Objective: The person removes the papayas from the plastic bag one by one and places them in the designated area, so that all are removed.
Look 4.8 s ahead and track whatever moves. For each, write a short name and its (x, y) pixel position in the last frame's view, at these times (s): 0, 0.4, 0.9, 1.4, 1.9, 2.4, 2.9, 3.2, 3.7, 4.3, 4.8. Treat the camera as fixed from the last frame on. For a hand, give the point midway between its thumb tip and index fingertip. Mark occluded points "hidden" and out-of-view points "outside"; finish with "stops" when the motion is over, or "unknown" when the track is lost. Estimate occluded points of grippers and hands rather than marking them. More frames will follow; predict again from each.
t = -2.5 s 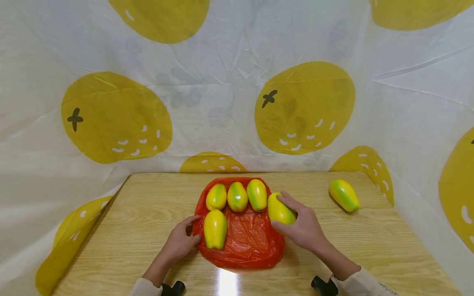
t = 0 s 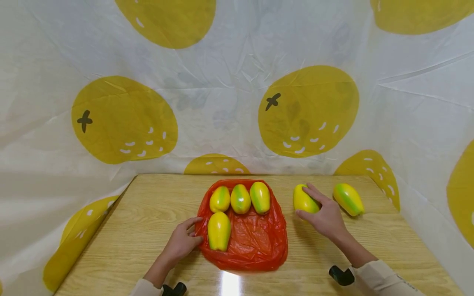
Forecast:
yellow-green papaya: (306, 201) (309, 200) (313, 199) (317, 198) (318, 197) (321, 198) (324, 198) stops
right hand: (305, 199) (309, 198) (313, 197) (317, 196) (319, 194) (322, 195) (324, 195) stops

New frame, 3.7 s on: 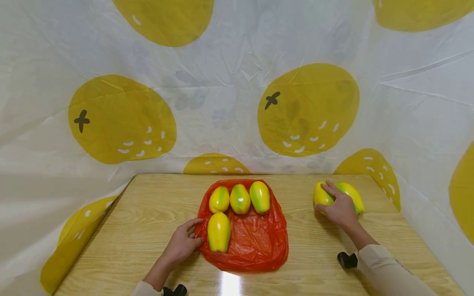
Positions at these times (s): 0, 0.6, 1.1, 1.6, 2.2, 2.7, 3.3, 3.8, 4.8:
right hand: (325, 196) (325, 197) (325, 197) (324, 198) (322, 198) (323, 195) (305, 198) (292, 204) (272, 218)

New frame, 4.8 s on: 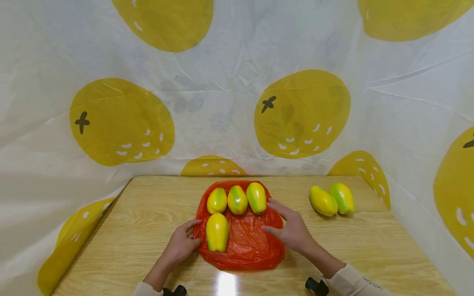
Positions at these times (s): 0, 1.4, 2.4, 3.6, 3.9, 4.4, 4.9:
yellow-green papaya: (217, 232) (217, 232) (217, 232) (220, 229) (223, 227) (232, 224) (239, 221)
right hand: (269, 216) (237, 226) (217, 226) (220, 228) (224, 226) (232, 221) (240, 219)

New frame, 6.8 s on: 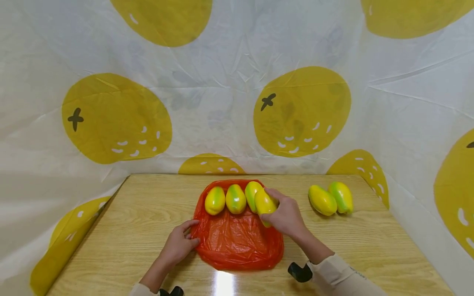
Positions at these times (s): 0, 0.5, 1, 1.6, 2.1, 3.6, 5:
yellow-green papaya: (266, 207) (274, 206) (280, 205) (285, 202) (289, 201) (294, 199) (287, 201)
right hand: (269, 203) (276, 200) (282, 199) (287, 198) (291, 197) (296, 195) (287, 194)

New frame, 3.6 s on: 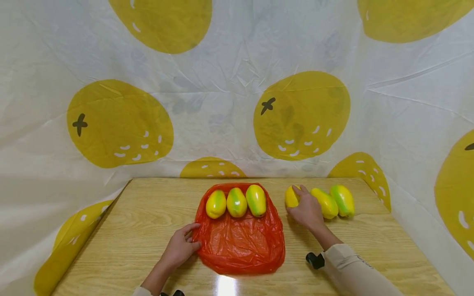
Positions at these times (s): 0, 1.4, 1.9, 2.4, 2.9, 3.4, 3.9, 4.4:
right hand: (297, 198) (288, 196) (275, 197) (268, 197) (260, 198) (257, 199) (258, 199) (264, 195)

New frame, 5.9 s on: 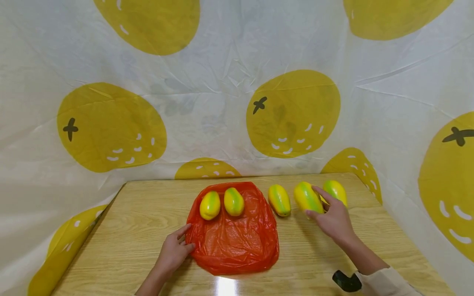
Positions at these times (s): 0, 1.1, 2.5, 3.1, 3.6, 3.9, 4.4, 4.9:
yellow-green papaya: (309, 200) (324, 209) (342, 217) (347, 219) (349, 220) (349, 222) stops
right hand: (315, 200) (331, 209) (350, 218) (357, 220) stops

